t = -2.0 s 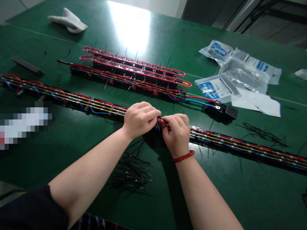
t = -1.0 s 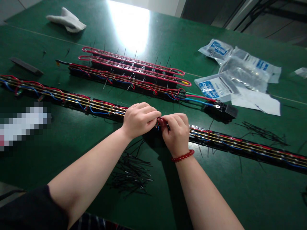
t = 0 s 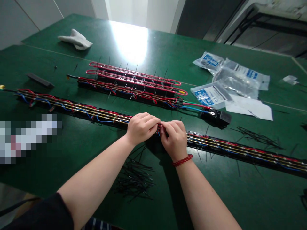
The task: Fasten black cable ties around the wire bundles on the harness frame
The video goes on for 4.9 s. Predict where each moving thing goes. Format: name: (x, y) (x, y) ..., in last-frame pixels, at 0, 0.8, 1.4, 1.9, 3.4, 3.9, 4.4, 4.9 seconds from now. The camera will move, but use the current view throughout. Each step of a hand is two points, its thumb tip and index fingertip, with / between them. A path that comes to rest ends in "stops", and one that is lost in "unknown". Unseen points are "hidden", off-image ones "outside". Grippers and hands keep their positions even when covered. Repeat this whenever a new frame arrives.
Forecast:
right hand: (162, 127)/(159, 124) (163, 126)/(160, 126) (163, 127)/(160, 128) (164, 128)/(161, 130) (166, 127)/(163, 125) (164, 127)/(158, 126) stops

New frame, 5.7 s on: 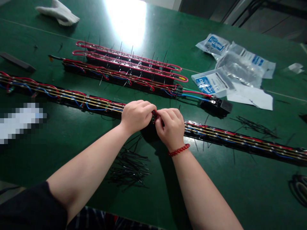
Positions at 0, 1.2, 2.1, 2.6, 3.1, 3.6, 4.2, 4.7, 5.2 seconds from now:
black cable tie: hidden hidden hidden hidden hidden (139, 143) (159, 118) (156, 112) (154, 111)
left hand: (149, 109)/(154, 111) (149, 111)/(154, 110) (148, 111)/(156, 109) (148, 111)/(156, 111) (147, 111)/(155, 110) (145, 110)/(155, 108) (150, 107)/(154, 106) (155, 113)/(154, 116) (153, 111)/(152, 116)
right hand: (159, 117)/(154, 114) (159, 120)/(157, 118) (161, 119)/(158, 112) (175, 138)/(172, 131) (140, 147)/(135, 144) (141, 144)/(140, 145) (161, 117)/(161, 117) (157, 115)/(157, 115) (158, 115)/(156, 111)

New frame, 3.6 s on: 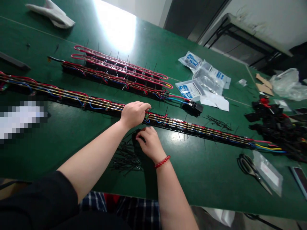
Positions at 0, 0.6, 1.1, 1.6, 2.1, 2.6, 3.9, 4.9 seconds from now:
black cable tie: (136, 136) (153, 115) (151, 110) stops
left hand: (142, 109)/(149, 108) (146, 107)/(148, 106) (150, 111)/(149, 114) (148, 109)/(148, 114) (148, 112)/(148, 115) (144, 105)/(146, 109) stops
right hand: (138, 137)/(137, 138) (154, 114)/(154, 114) (152, 113)/(151, 113) (152, 113)/(151, 110) (150, 112)/(149, 111) (161, 109)/(162, 107) (159, 109)/(160, 107) (154, 110)/(153, 109)

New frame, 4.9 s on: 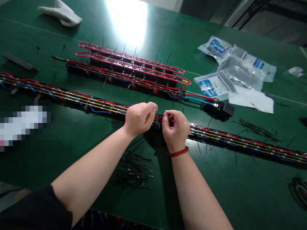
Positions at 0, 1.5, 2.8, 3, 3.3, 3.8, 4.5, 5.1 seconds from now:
black cable tie: (160, 114) (157, 123) (160, 121) stops
left hand: (154, 108)/(156, 112) (151, 130)/(149, 133) (158, 123)/(159, 124) (158, 123)/(160, 125) (157, 123)/(160, 124) (160, 122)/(161, 123) (160, 121)/(161, 122) (161, 122)/(160, 124)
right hand: (165, 114)/(163, 113) (162, 116)/(161, 116) (163, 118)/(160, 120) (164, 118)/(161, 119) (164, 118)/(161, 118) (163, 118)/(161, 118) (163, 119)/(160, 118) (163, 121)/(161, 118)

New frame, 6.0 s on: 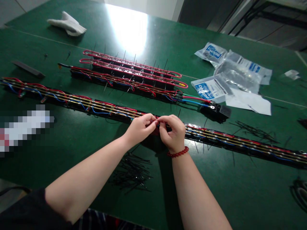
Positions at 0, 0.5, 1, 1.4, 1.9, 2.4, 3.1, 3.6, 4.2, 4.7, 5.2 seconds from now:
left hand: (158, 122)/(156, 125) (157, 121)/(157, 123) (157, 120)/(157, 123) (158, 121)/(156, 122) (157, 122)/(157, 121) (157, 121)/(157, 121) (156, 120)/(155, 122) (156, 120)/(156, 121) (154, 119)/(156, 119) (153, 120)/(156, 119) (145, 119)/(149, 122)
right hand: (161, 123)/(157, 123) (163, 123)/(156, 122) (163, 122)/(157, 122) (161, 121)/(158, 117) (161, 121)/(158, 119) (162, 121)/(158, 116) (160, 121)/(157, 119) (159, 121)/(157, 121) (160, 119)/(157, 119) (164, 119)/(162, 120) (173, 120)/(173, 118)

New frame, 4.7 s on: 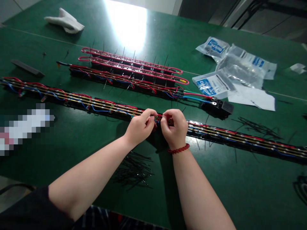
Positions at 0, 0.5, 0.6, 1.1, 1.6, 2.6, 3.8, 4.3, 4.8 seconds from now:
black cable tie: (160, 116) (160, 119) (159, 120) (153, 119) hidden hidden hidden hidden hidden
left hand: (154, 117)/(157, 116) (145, 116)/(150, 119) (144, 116)/(149, 119) (143, 116)/(149, 119) (153, 124)/(161, 121) (153, 125)/(160, 122) (153, 128)/(160, 125) (154, 128)/(163, 124) (154, 127)/(162, 123)
right hand: (165, 116)/(162, 117) (174, 116)/(174, 114) (176, 116)/(176, 114) (159, 129)/(160, 131) (156, 127)/(158, 127) (158, 127)/(158, 127) (157, 130)/(157, 133) stops

